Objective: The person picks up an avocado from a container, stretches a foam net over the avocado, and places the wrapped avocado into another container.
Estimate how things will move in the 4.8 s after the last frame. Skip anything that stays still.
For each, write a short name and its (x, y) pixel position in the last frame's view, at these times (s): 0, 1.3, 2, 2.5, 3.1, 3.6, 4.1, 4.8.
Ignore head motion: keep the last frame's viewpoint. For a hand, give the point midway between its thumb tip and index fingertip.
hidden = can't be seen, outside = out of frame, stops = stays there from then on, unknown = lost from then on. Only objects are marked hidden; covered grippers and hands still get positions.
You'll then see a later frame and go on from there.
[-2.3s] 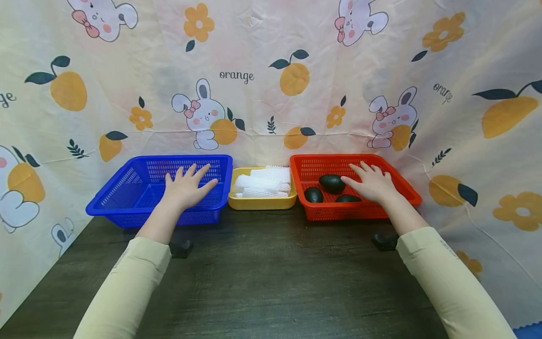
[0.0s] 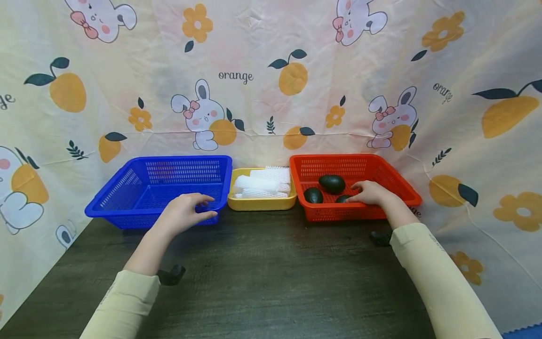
dark green avocado: (346, 200) (344, 200) (343, 197) (341, 191) (338, 181) (335, 180) (326, 191) (314, 208)
right hand: (349, 194) (345, 203) (344, 197) (341, 190) (338, 180) (334, 180) (323, 191) (311, 209)

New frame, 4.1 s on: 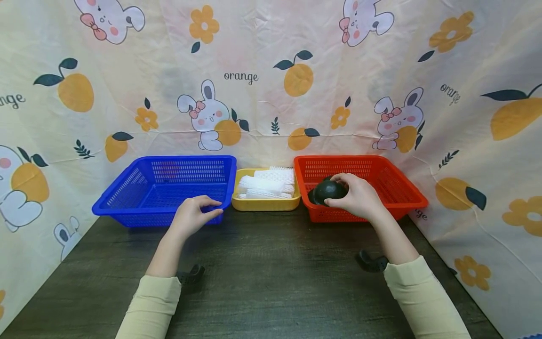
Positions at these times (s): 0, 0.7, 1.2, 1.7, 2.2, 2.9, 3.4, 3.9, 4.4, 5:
dark green avocado: (330, 192) (318, 209) (310, 219) (299, 234) (295, 244) stops
right hand: (328, 192) (316, 210) (307, 220) (297, 236) (292, 246) (292, 246) (291, 245) (290, 243) (293, 238) (298, 211)

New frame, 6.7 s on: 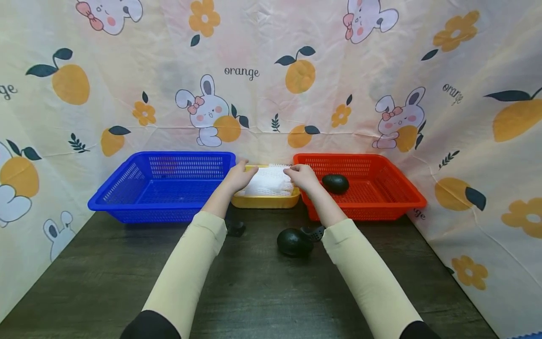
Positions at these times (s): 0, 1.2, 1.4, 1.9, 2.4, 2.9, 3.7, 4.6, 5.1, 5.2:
white foam net sleeve: (263, 181) (266, 180) (266, 179) (267, 174) (268, 171) (269, 170) (265, 175) (262, 190) (258, 196) (257, 198)
left hand: (251, 163) (250, 167) (250, 168) (249, 166) (249, 166) (248, 166) (244, 169) (238, 185) (235, 191) (235, 191)
right hand: (286, 170) (277, 176) (278, 176) (281, 174) (288, 169) (289, 167) (288, 169) (287, 185) (284, 192) (283, 193)

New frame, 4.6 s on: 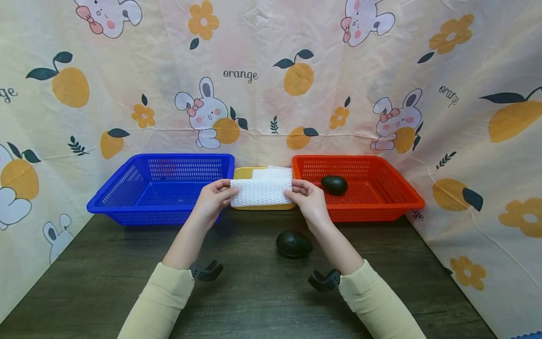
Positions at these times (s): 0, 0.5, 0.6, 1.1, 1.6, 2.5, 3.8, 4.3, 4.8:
white foam net sleeve: (261, 192) (257, 198) (257, 199) (256, 204) (253, 207) (250, 211) (242, 206) (245, 203) (247, 204)
left hand: (237, 187) (234, 193) (234, 193) (234, 196) (237, 196) (243, 202) (231, 195) (243, 199) (245, 204)
right hand: (286, 186) (283, 193) (282, 194) (281, 198) (277, 200) (273, 206) (266, 215) (267, 208) (265, 207)

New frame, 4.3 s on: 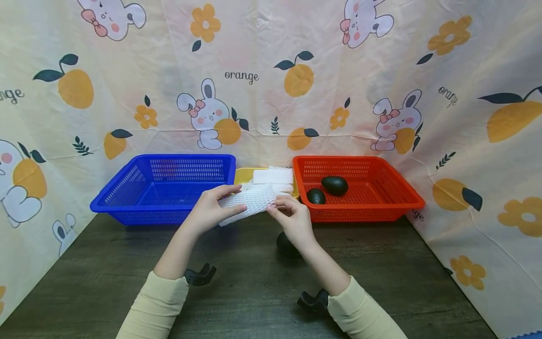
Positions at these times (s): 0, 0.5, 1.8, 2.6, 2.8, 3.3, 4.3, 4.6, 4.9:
right hand: (267, 207) (265, 206) (262, 215) (275, 204) (277, 207) (281, 217) (285, 233) (285, 237) (285, 238)

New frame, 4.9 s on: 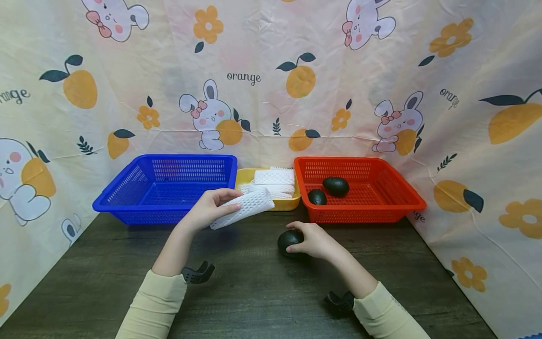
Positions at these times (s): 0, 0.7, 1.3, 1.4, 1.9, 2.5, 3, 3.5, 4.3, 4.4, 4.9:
dark green avocado: (292, 243) (292, 244) (291, 246) (291, 246) (291, 245) (292, 236) (295, 223) (298, 214) (302, 202) (302, 201) (301, 191)
right hand: (286, 239) (286, 242) (289, 246) (289, 246) (289, 246) (291, 238) (293, 224) (295, 214) (301, 201) (302, 200) (300, 189)

